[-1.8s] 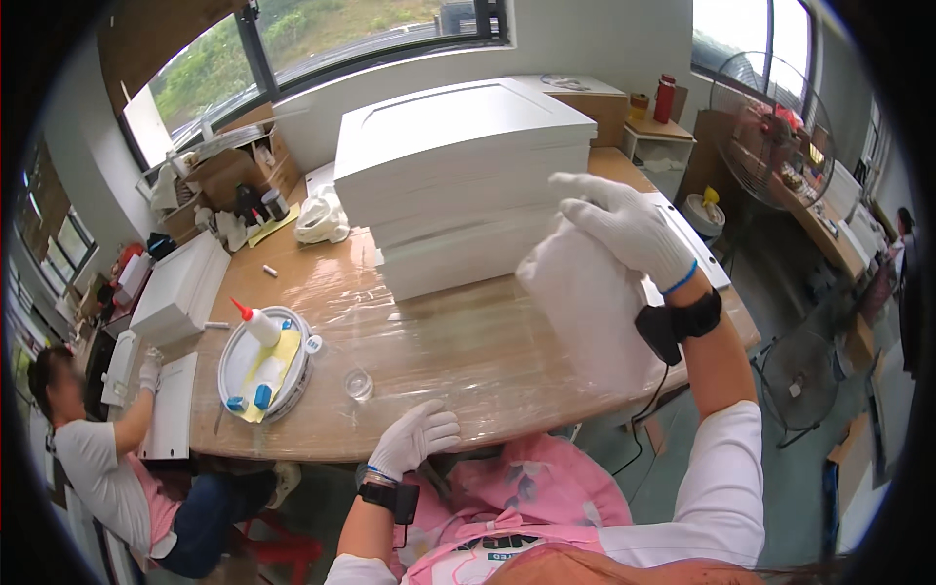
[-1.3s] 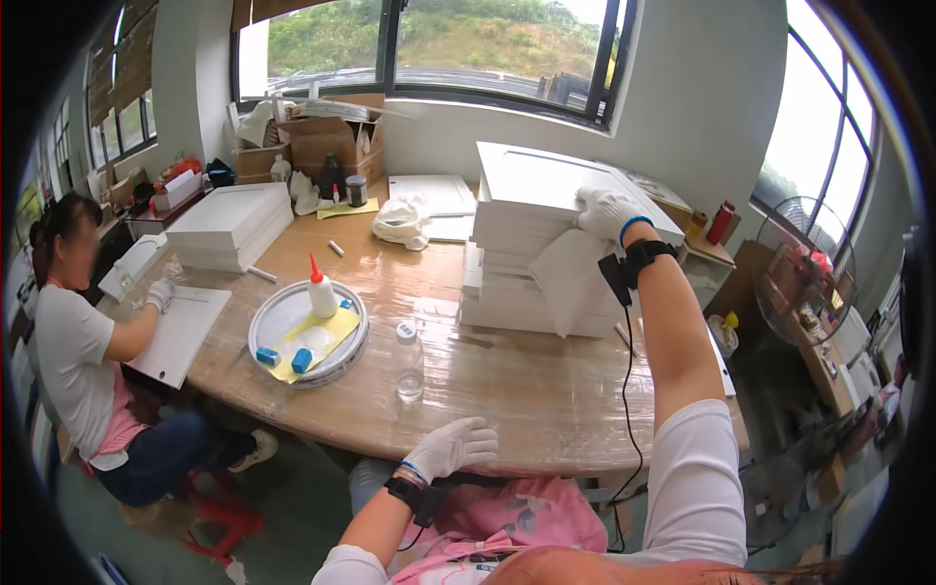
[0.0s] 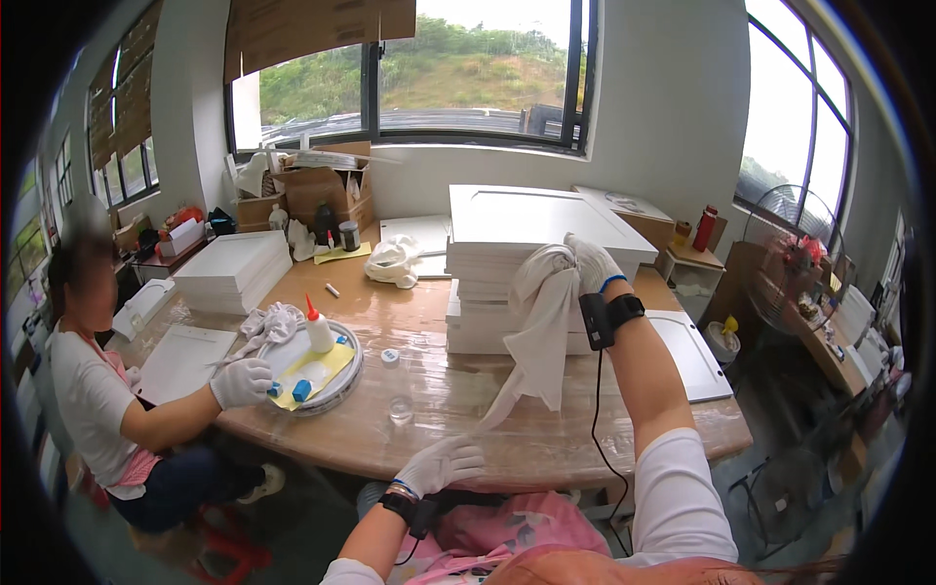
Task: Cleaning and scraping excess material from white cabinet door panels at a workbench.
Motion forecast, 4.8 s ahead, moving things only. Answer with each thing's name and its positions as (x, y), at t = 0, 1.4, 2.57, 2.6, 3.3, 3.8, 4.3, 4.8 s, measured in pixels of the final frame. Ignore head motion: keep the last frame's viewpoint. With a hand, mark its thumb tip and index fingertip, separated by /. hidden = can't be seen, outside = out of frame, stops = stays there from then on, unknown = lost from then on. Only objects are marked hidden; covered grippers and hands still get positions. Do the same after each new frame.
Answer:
white cabinet door panel: (541, 219) (587, 384) (535, 481) (535, 482) (528, 485) (534, 486) (525, 484) (524, 473)
white wiping cloth: (541, 319) (563, 544) (527, 447) (511, 454) (520, 454) (659, 458) (643, 469) (535, 368)
left hand: (450, 441)/(470, 441) (447, 457)/(473, 457) (442, 518)/(455, 515) (438, 518)/(454, 517) (442, 512)/(459, 510) (429, 506)/(452, 508) (418, 506)/(442, 503) (441, 532)/(440, 506)
right hand: (569, 228)/(553, 243) (654, 464)/(626, 459) (493, 448)/(498, 420) (468, 465)/(468, 433) (542, 426)/(558, 408) (680, 462)/(681, 449) (654, 452)/(651, 435) (562, 350)/(564, 335)

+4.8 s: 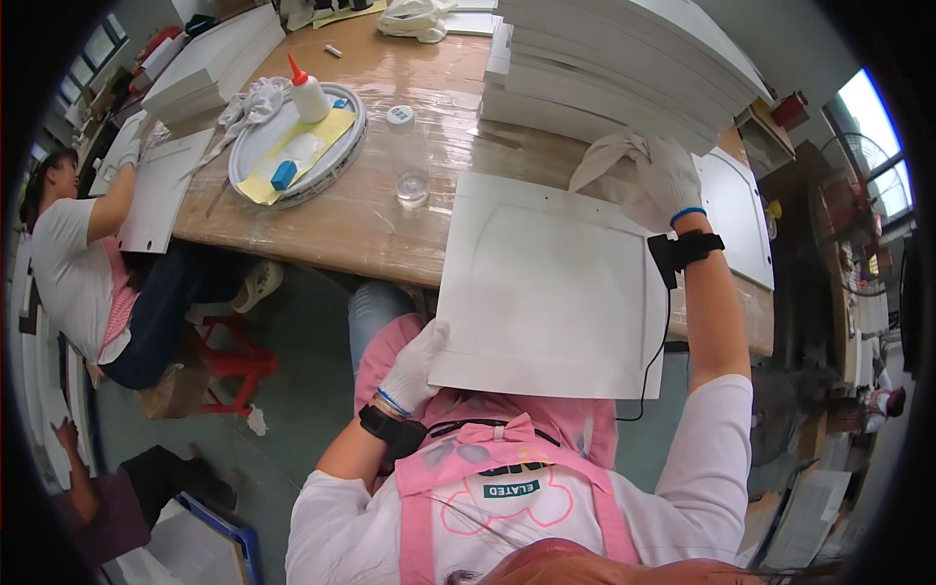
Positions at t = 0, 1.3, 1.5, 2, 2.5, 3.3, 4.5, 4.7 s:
white cabinet door panel: (553, 288) (522, 276) (524, 277) (538, 296) (528, 293) stops
white wiping cloth: (617, 168) (609, 188) stops
metal scraper blade: (499, 139) (476, 140) (485, 121) (481, 211) (469, 214) (463, 214) stops
left hand: (448, 355)/(450, 320) (441, 338)/(475, 330) (445, 339)/(472, 330) (460, 320)/(467, 317) (465, 308)/(472, 314) stops
right hand: (636, 153)/(641, 136) (498, 146)/(504, 141) (496, 131)/(504, 133) (502, 221)/(489, 214) (490, 225)/(479, 219) (488, 219)/(477, 212) stops

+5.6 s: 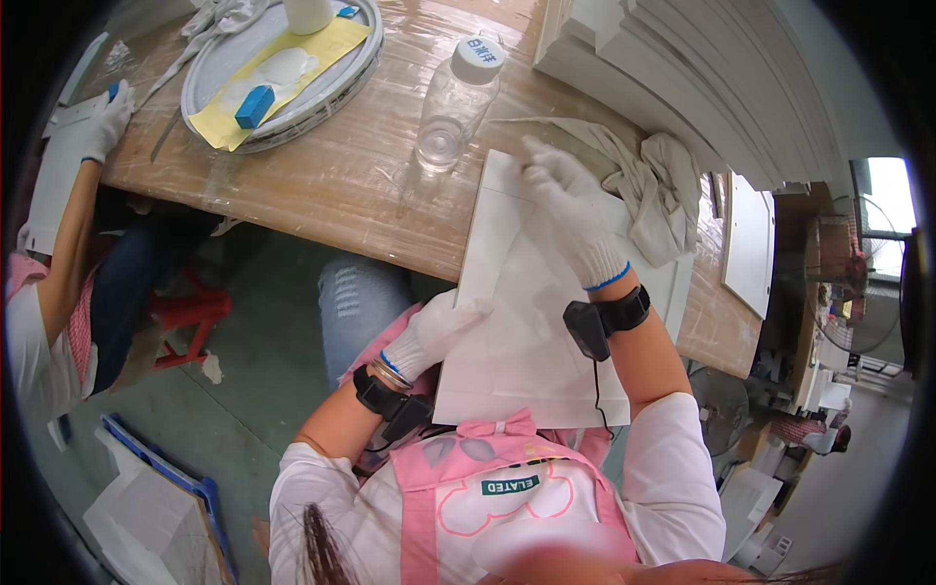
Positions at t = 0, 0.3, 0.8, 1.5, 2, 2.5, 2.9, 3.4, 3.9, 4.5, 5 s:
white cabinet door panel: (556, 297) (561, 304) (561, 319) (558, 326) (558, 324) (558, 325) (557, 317) (556, 306) (549, 300) stops
metal scraper blade: (519, 164) (632, 216) (660, 396) (648, 385) (649, 383) (644, 390) (638, 394) stops
left hand: (485, 308)/(489, 304) (476, 306)/(479, 303) (450, 307)/(461, 295) stops
right hand: (519, 187)/(504, 189) (643, 235)/(632, 238) (669, 404)/(664, 391) (659, 395)/(661, 393) (659, 393)/(663, 393) (656, 398)/(659, 397) (650, 398)/(646, 394) (653, 397)/(645, 384) (649, 397)/(638, 385) stops

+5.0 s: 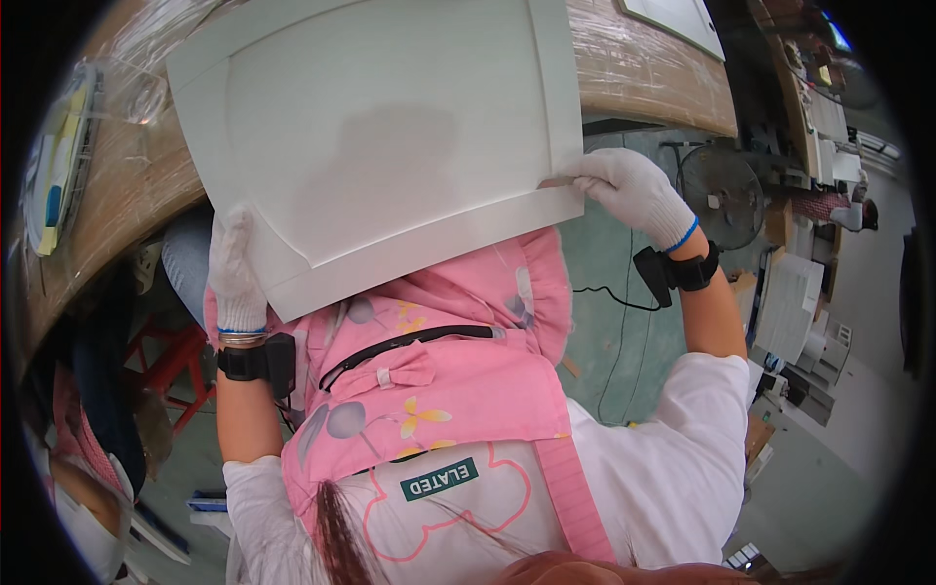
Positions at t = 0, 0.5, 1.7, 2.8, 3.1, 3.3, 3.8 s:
white cabinet door panel: (380, 127) (381, 128) (382, 131) (360, 153) (327, 164) (317, 147) (321, 120)
metal scraper blade: (557, 183) (555, 185) (647, 99) hidden hidden hidden (475, 78)
left hand: (238, 215)/(242, 186) (238, 216)/(244, 189) (236, 219)/(244, 195) (264, 236)/(283, 212) (302, 308)/(300, 258) (280, 275)/(282, 237) (266, 253)/(279, 218)
right hand: (584, 181)/(562, 172) (580, 197)/(570, 180) (649, 118)/(640, 111) (585, 110)/(576, 104) (574, 125)/(575, 106) (579, 104)/(573, 96) (497, 93)/(490, 96)

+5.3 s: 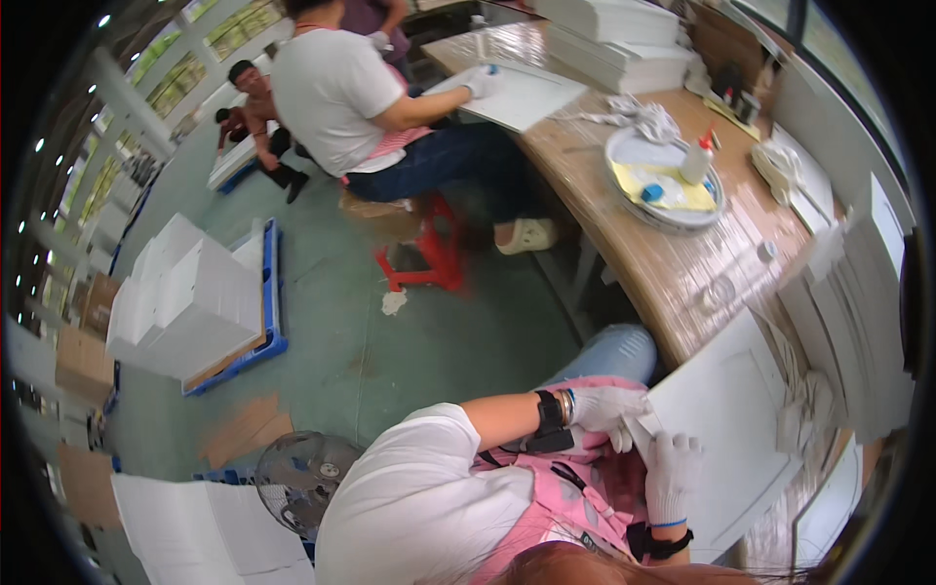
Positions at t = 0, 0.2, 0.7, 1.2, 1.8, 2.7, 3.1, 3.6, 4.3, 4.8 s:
white cabinet door panel: (717, 431) (716, 409) (719, 411) (713, 408) (715, 409) (717, 408) (718, 423) (716, 431) (688, 438) (690, 442)
metal scraper blade: (643, 429) (651, 410) (658, 404) (657, 400) (656, 401) (687, 389) (700, 413) (698, 427) (763, 343) (763, 341)
left hand: (647, 403)/(649, 429) (630, 380)/(635, 412) (628, 415)/(646, 408) (634, 407)/(641, 407) (630, 409)/(646, 405) (632, 413)/(643, 414) (652, 370)/(641, 374) (645, 394)/(642, 390) (616, 399)/(618, 403) (615, 398)/(621, 401)
right hand: (658, 446)/(660, 441) (658, 432)/(661, 423) (661, 434)/(664, 410) (659, 429)/(662, 402) (660, 429)/(663, 400) (680, 414)/(689, 393) (694, 432)/(695, 417) (697, 445)/(698, 429) (772, 355)/(777, 349) (818, 410)/(821, 406)

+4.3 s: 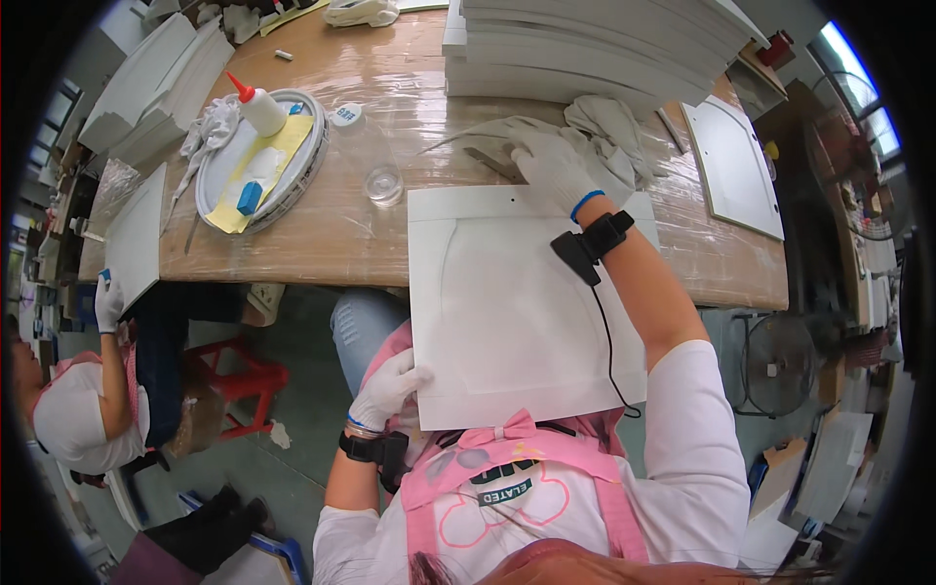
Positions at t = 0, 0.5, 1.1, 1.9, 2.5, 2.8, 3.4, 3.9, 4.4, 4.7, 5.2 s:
white wiping cloth: (607, 139) (607, 146) (490, 274) (665, 150) (638, 161) stops
metal scraper blade: (490, 162) (488, 162) (488, 162) (488, 162) (479, 159) (482, 143) (662, 211) (625, 238) (623, 237) (598, 235) (597, 240)
left hand: (427, 367)/(439, 354) (426, 365)/(439, 350) (423, 349)/(430, 330) (428, 348)/(440, 328) (430, 353)/(438, 332) (431, 361)/(439, 335) (417, 355)/(432, 340) (420, 353)/(435, 345) (424, 357)/(434, 343) stops
right hand: (517, 153)/(518, 140) (627, 132)/(627, 124) (494, 282)/(491, 246) (561, 134)/(564, 116) (494, 163)/(498, 164) (500, 164)/(502, 163) (659, 221)/(654, 222) (618, 253)/(625, 235) (610, 258)/(623, 229) (597, 259)/(601, 235) (586, 264)/(598, 236)

